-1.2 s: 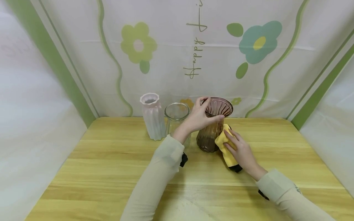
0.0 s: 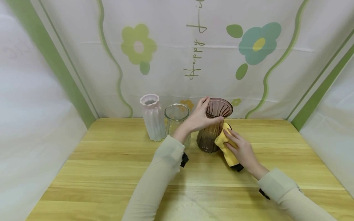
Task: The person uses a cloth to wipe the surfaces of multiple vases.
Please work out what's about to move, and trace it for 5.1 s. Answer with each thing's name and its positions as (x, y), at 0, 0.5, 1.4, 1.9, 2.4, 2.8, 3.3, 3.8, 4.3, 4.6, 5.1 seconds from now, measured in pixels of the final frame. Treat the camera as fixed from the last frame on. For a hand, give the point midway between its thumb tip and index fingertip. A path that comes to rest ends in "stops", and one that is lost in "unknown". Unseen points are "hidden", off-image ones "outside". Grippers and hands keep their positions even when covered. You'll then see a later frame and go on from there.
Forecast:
yellow and black cloth: (227, 147) (230, 152) (226, 139) (229, 151) (227, 147) (226, 138) (227, 147) (229, 152) (225, 141) (225, 139) (226, 147)
right hand: (226, 138) (226, 142) (227, 129) (226, 141) (226, 137) (227, 127) (225, 137) (225, 141) (226, 130) (226, 128) (225, 137)

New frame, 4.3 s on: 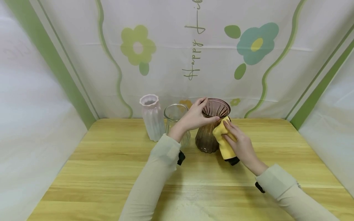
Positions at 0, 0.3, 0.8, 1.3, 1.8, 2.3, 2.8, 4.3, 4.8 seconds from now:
yellow and black cloth: (225, 141) (224, 139) (225, 146) (226, 149) (223, 139) (227, 150) (225, 144) (226, 147) (224, 137)
right hand: (225, 130) (225, 127) (224, 137) (224, 139) (225, 127) (223, 139) (224, 135) (224, 137) (225, 126)

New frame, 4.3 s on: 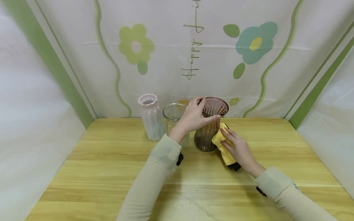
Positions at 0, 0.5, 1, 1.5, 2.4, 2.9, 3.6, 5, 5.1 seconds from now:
yellow and black cloth: (225, 146) (223, 137) (226, 150) (226, 148) (225, 146) (227, 151) (221, 136) stops
right hand: (223, 136) (224, 126) (222, 140) (223, 138) (222, 134) (222, 139) (222, 125) stops

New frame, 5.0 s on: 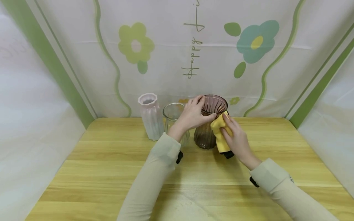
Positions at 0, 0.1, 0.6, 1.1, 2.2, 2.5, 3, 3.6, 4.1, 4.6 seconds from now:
yellow and black cloth: (222, 134) (221, 135) (223, 147) (224, 145) (223, 143) (225, 149) (224, 137) (224, 140) (229, 151) (224, 136)
right hand: (224, 123) (223, 123) (221, 136) (222, 134) (221, 131) (222, 137) (224, 126) (224, 127) (224, 139) (224, 123)

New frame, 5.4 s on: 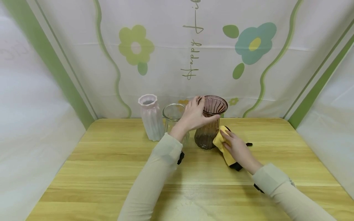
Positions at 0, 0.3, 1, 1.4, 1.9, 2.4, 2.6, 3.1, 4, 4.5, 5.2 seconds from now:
yellow and black cloth: (226, 148) (226, 148) (224, 133) (224, 141) (226, 147) (223, 134) (223, 134) (224, 144) (224, 134) (224, 142) (224, 139)
right hand: (223, 137) (223, 137) (224, 121) (223, 129) (223, 137) (224, 123) (224, 121) (222, 133) (225, 122) (223, 130) (224, 127)

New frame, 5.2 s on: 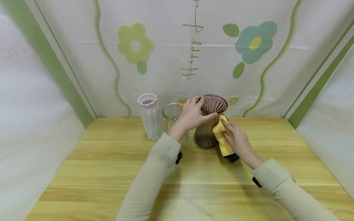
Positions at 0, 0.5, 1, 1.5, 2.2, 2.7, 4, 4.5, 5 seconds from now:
yellow and black cloth: (224, 139) (223, 136) (225, 143) (224, 141) (223, 139) (225, 146) (226, 148) (224, 136) (223, 138)
right hand: (224, 127) (224, 123) (223, 132) (223, 129) (223, 127) (223, 134) (223, 137) (224, 124) (223, 126)

